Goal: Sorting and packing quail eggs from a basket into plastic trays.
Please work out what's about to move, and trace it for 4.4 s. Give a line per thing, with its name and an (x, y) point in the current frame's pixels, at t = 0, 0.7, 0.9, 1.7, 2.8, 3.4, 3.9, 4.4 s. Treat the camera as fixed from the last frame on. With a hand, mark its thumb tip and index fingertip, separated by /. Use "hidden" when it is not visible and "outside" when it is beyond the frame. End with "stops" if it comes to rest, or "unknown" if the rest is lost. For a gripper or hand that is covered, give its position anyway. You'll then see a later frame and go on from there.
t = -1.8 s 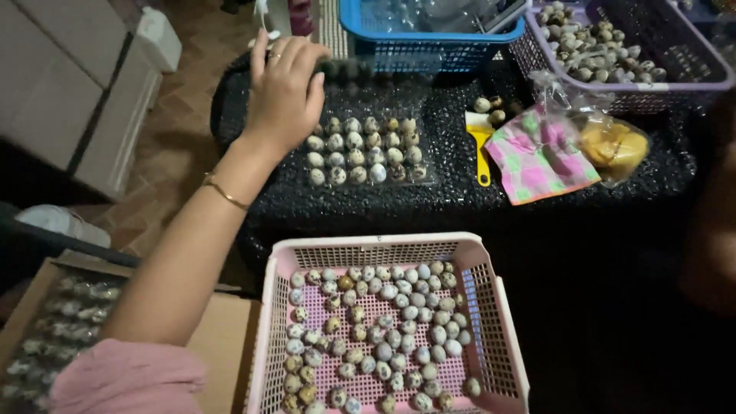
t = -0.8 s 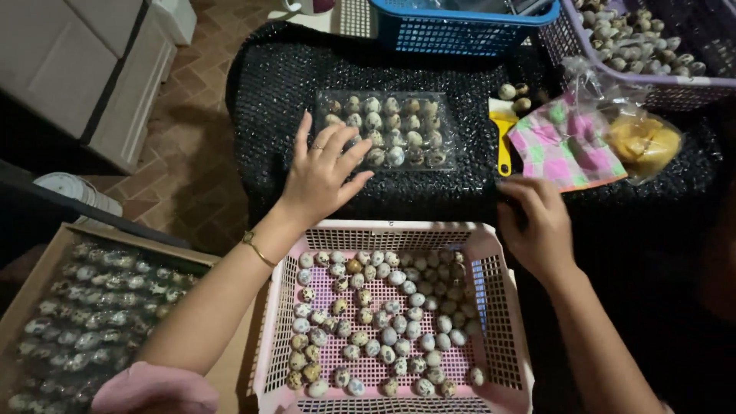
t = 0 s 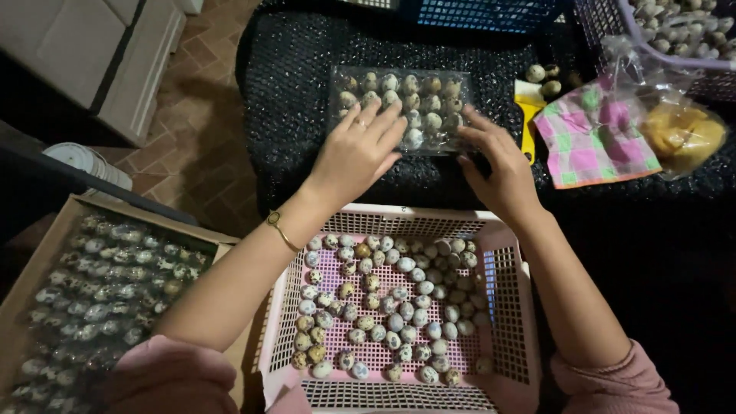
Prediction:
left hand: (395, 155)/(405, 122) (397, 145)/(409, 128) (397, 144)/(402, 132) (396, 143)/(400, 138) (400, 144)/(406, 139) (363, 153)/(355, 134) (363, 140)/(355, 141) (360, 140)/(356, 139)
right hand: (458, 156)/(455, 130) (462, 158)/(443, 145) (457, 157)/(447, 147) (452, 148)/(455, 142) (513, 140)/(537, 122) (409, 163)/(414, 144) (408, 145)/(411, 143) (407, 146)/(411, 144)

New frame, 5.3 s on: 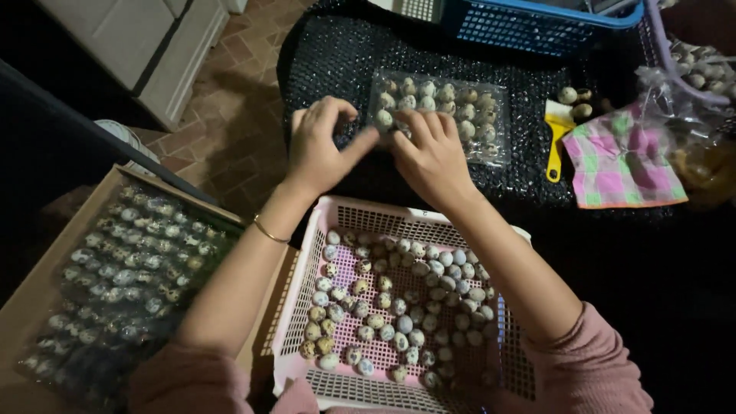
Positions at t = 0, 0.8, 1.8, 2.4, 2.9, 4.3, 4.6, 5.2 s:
left hand: (371, 131)/(351, 119) (384, 121)/(364, 107) (377, 119)/(357, 101) (385, 119)/(365, 105) (381, 120)/(368, 105) (375, 93)/(373, 100) (380, 88)/(375, 100) (374, 89)/(375, 102)
right hand: (393, 145)/(399, 148) (398, 146)/(396, 142) (463, 126)/(472, 121) (504, 133)/(519, 104) (491, 133)/(502, 116) (496, 105)/(494, 115) (501, 111)/(497, 116) (503, 101)/(496, 111)

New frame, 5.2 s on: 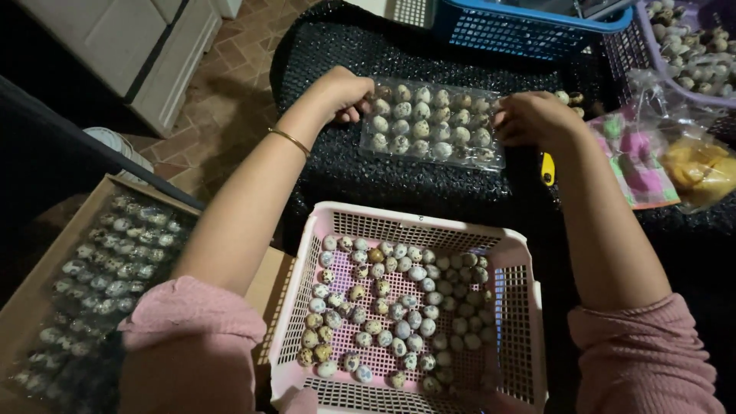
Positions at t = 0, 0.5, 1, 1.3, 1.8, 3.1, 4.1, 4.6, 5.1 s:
left hand: (367, 90)/(369, 103) (366, 84)/(369, 93) (369, 76)/(371, 93) (367, 101)/(362, 107) (371, 125)/(357, 99) (370, 123)/(352, 99) (389, 159)/(390, 141) (390, 142)/(389, 143) (389, 152)/(388, 138)
right hand: (498, 100)/(491, 110) (494, 99)/(490, 107) (498, 96)/(495, 105) (496, 112)/(496, 98) (496, 132)/(504, 99) (493, 138)/(498, 108) (483, 165)/(492, 148) (480, 165)/(487, 162) (442, 168)/(450, 165)

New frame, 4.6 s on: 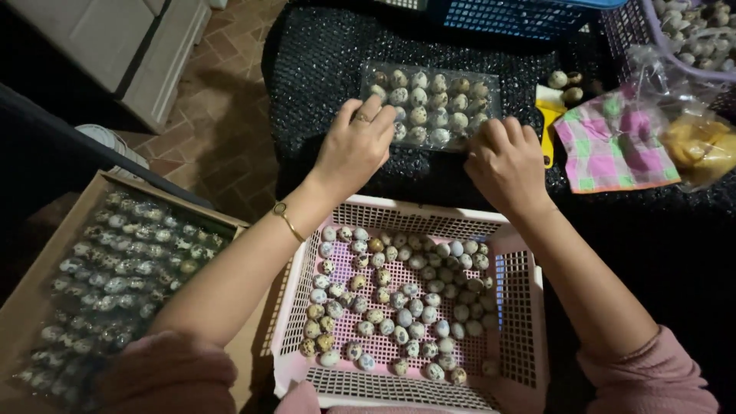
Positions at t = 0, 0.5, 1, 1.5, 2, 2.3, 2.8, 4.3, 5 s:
left hand: (383, 130)/(382, 130) (383, 140)/(382, 125) (387, 139)/(384, 137) (379, 146)/(380, 128) (366, 143)/(375, 122) (369, 149)/(369, 109) (370, 119)/(367, 132) (432, 139)/(434, 140) (432, 148)/(424, 134)
right hand: (476, 151)/(483, 147) (437, 155)/(445, 152) (433, 142)/(433, 139) (436, 146)/(442, 143) (393, 140)/(395, 138) (389, 140)/(390, 137) (429, 145)/(431, 139) (475, 145)/(485, 141) (488, 144)/(501, 134)

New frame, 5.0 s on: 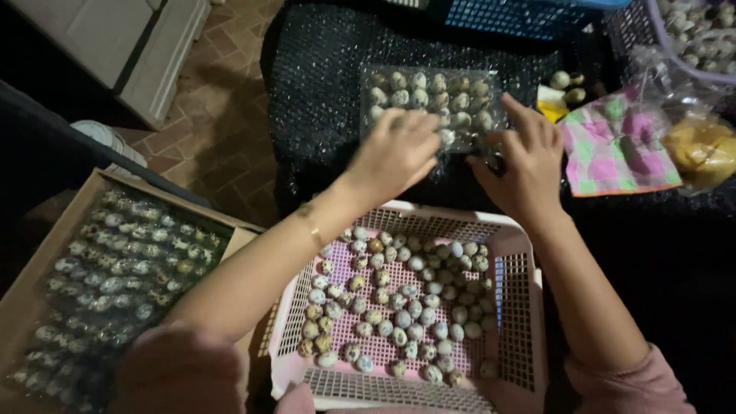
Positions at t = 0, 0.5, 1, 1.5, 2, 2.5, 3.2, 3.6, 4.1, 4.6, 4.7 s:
left hand: (433, 152)/(426, 138) (357, 78)/(363, 86) (372, 82)/(365, 84) (359, 92)/(352, 68) (361, 118)/(351, 88) (372, 115)/(365, 93) (363, 83)/(367, 93) (371, 78)/(368, 92) (366, 82)/(367, 97) (374, 115)/(367, 106) (377, 113)/(378, 114)
right hand: (490, 147)/(503, 138) (500, 88)/(507, 78) (496, 99)/(496, 87) (510, 116)/(513, 85) (497, 131)/(501, 93) (498, 130)/(503, 96) (494, 94)/(492, 101) (494, 93)/(493, 99) (501, 96)/(494, 93) (500, 129)/(497, 100) (496, 126)/(497, 102)

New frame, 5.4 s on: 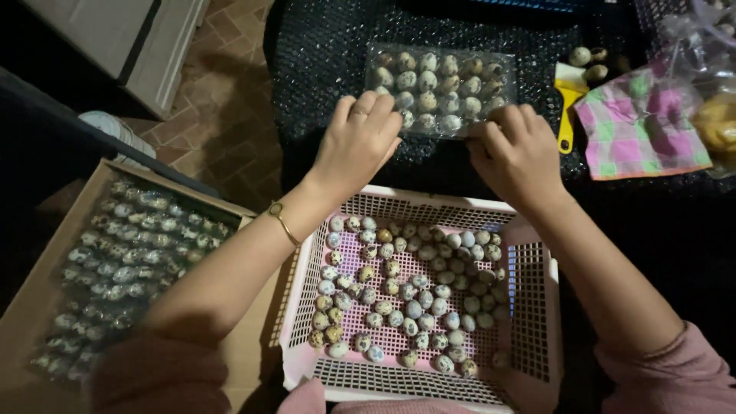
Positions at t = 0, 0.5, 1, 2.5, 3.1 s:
clear plastic tray of quail eggs: (439, 91) (441, 92) (442, 91) (450, 111) (484, 178)
left hand: (393, 128)/(388, 129) (401, 113)/(397, 123) (449, 119)/(441, 130) (403, 141)/(365, 118) (409, 199)/(392, 167)
right hand: (477, 141)/(483, 135) (482, 132)/(489, 133) (498, 137)/(503, 135) (516, 156)/(550, 108) (539, 188)/(555, 153)

